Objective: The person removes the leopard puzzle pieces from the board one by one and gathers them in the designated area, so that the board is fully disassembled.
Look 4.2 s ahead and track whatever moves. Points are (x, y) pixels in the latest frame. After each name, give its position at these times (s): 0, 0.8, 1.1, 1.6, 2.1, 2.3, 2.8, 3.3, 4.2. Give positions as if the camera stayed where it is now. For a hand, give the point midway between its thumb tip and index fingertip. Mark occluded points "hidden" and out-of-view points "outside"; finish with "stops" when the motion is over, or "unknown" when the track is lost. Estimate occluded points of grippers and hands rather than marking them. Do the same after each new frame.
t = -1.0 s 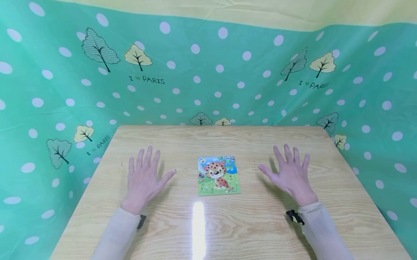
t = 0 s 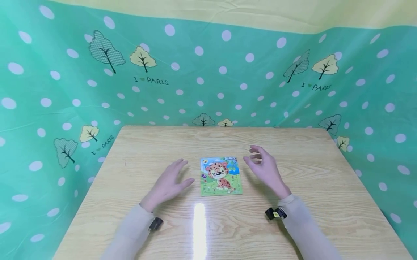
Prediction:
left hand: (187, 171) (199, 173) (204, 176) stops
right hand: (246, 153) (224, 163) (218, 166) (209, 167) (206, 170) (206, 170) (207, 170) (207, 168) (208, 161)

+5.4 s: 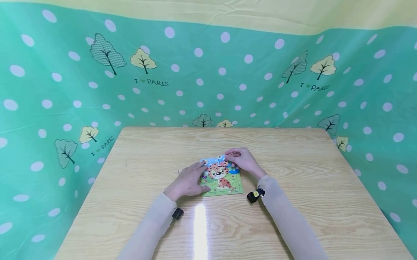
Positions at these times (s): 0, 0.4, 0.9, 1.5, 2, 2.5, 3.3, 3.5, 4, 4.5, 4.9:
puzzle piece with sun and leopard ear: (222, 161) (231, 158) (241, 158) (252, 157) (259, 157) stops
right hand: (223, 157) (232, 154) (242, 154) (254, 153) (261, 153) (262, 152) (262, 153) (262, 153) (254, 152) (239, 156) (228, 160)

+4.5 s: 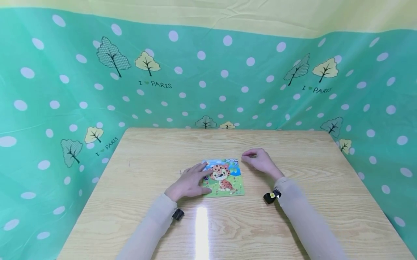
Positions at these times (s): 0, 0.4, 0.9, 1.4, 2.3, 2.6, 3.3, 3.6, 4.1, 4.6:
right hand: (241, 157) (230, 161) (219, 166) (217, 170) (218, 171) (218, 171) (219, 164) (219, 164) (221, 160) (227, 157)

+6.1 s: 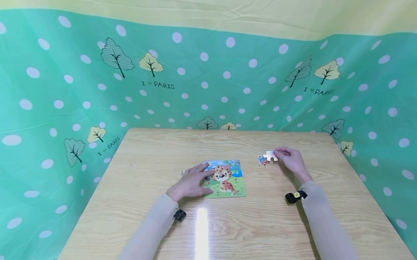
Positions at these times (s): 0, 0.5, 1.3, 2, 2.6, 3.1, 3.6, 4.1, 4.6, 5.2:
puzzle piece with leopard forehead: (270, 156) (278, 160) stops
right hand: (273, 151) (280, 156) (279, 157) (274, 155) (257, 159) (248, 161) (237, 165) (231, 167) (229, 168) (229, 172)

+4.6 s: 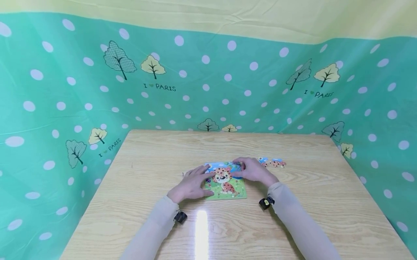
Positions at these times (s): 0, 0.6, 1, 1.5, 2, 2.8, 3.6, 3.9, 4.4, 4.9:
puzzle piece with blue sky and leaves: (235, 168) (235, 168) (235, 170) (234, 169) (234, 168) (237, 166) (242, 165) (247, 165) (253, 164) (260, 164)
right hand: (229, 170) (230, 174) (230, 175) (231, 173) (234, 167) (237, 164) (245, 162) (249, 161) (254, 161) (262, 160)

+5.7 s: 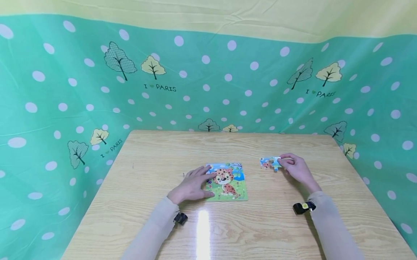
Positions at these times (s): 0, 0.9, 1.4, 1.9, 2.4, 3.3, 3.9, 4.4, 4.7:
puzzle piece with blue sky and leaves: (276, 163) (293, 163) stops
right hand: (278, 159) (296, 158) (299, 160) (298, 160) (293, 158) (262, 164) (246, 167) (230, 171) (220, 175)

